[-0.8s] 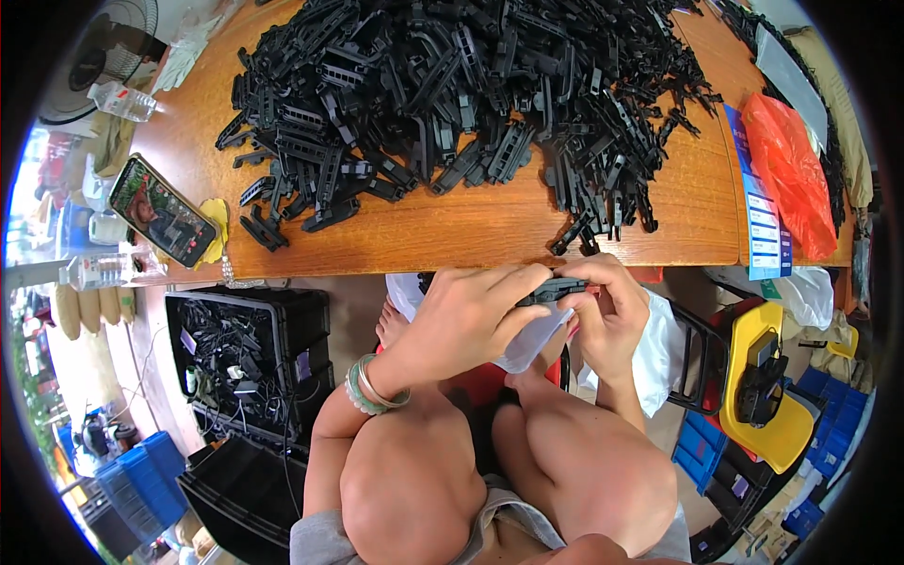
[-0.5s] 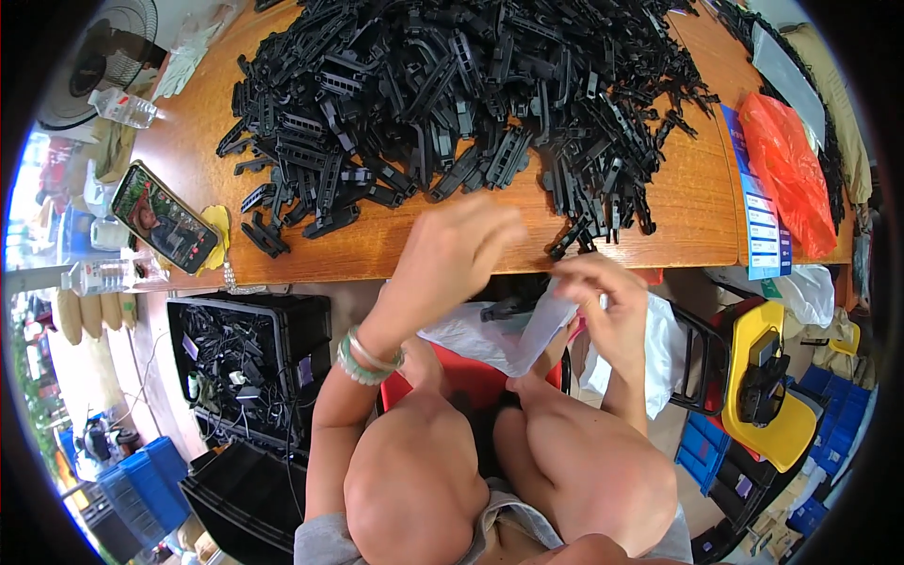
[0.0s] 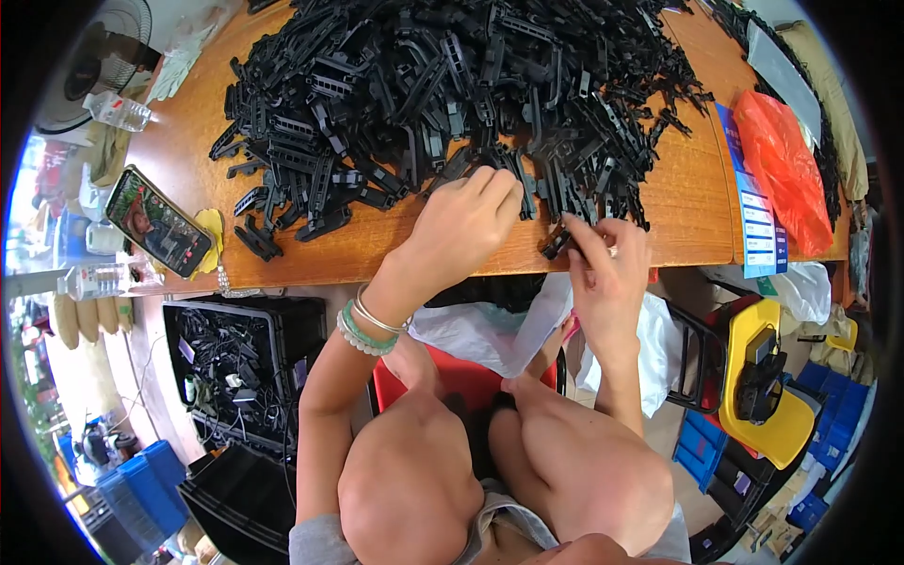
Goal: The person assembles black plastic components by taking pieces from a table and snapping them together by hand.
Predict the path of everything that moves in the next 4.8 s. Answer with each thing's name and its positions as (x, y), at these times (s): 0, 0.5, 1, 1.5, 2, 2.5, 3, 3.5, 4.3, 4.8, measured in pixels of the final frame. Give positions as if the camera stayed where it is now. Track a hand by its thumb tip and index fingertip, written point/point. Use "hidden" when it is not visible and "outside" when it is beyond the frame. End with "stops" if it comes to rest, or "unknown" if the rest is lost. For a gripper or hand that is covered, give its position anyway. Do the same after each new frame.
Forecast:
black plastic housing: (492, 161) (457, 193) (510, 247) (531, 283) (537, 285) hidden hidden hidden hidden hidden
thin black plastic lever: (559, 240) (553, 249) (534, 268) (548, 297) (557, 291) hidden hidden hidden hidden hidden
black plastic housing: (524, 186) (524, 186) (524, 186) (524, 186) (524, 186) (519, 184) (492, 214) (540, 260) (546, 289) hidden
thin black plastic lever: hidden hidden (570, 224) (570, 224) (570, 224) (576, 239) (579, 251) (545, 279) (565, 292) hidden
left hand: (498, 211)/(514, 184) (447, 188)/(448, 185) (487, 239)/(505, 230) (522, 304)/(529, 257) (527, 307)/(538, 270) (498, 202)/(521, 180) (483, 211)/(493, 195) (530, 264)/(548, 257) (534, 312)/(542, 271) (538, 237)/(543, 210)
right hand: (576, 254)/(575, 222) (571, 251)/(567, 235) (565, 268)/(565, 250) (556, 285)/(568, 253) (552, 292)/(561, 267) (566, 245)/(578, 238) (576, 262)/(589, 242) (559, 285)/(560, 263) (544, 299)/(558, 269) (578, 243)/(590, 229)

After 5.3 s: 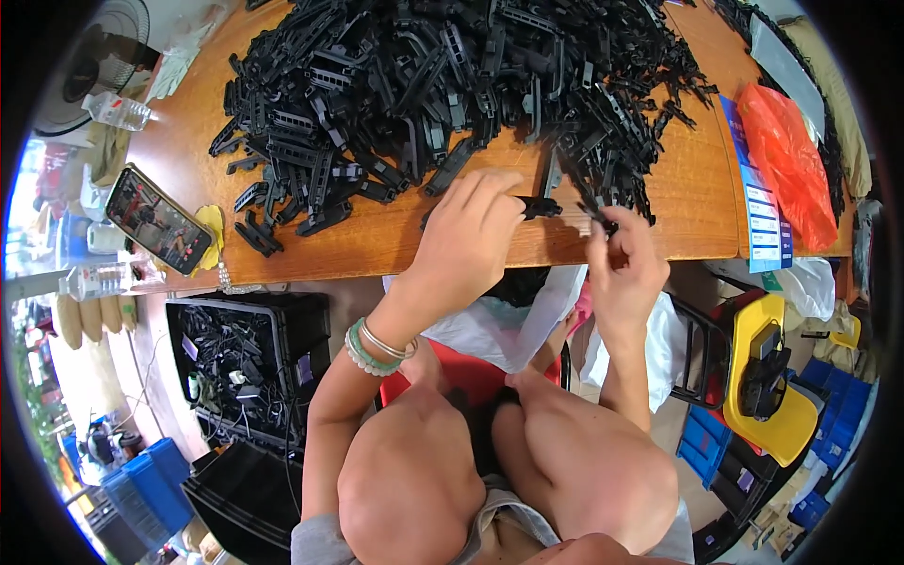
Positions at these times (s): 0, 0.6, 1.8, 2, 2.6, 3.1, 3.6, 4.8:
black plastic housing: (528, 208) (531, 249) (530, 281) (520, 278) hidden hidden hidden hidden
thin black plastic lever: (599, 218) (536, 272) (553, 285) (544, 283) hidden hidden hidden hidden
black plastic housing: (446, 200) (446, 200) (446, 200) (446, 200) (457, 196) (494, 217) (498, 211) (532, 264)
thin black plastic lever: hidden (593, 212) (593, 212) (593, 212) (609, 221) (587, 234) (558, 226) (543, 281)
left hand: (510, 220)/(522, 203) (516, 246)/(525, 245) (527, 296)/(535, 260) (518, 296)/(525, 261) (464, 212)/(457, 199) (479, 216)/(469, 176) (477, 225)/(495, 205) (531, 303)/(538, 258)
right hand: (591, 234)/(595, 220) (556, 272)/(552, 260) (549, 284)/(558, 259) (539, 283)/(544, 257) (603, 214)/(616, 210) (585, 245)/(587, 216) (562, 235)/(563, 219) (545, 286)/(557, 267)

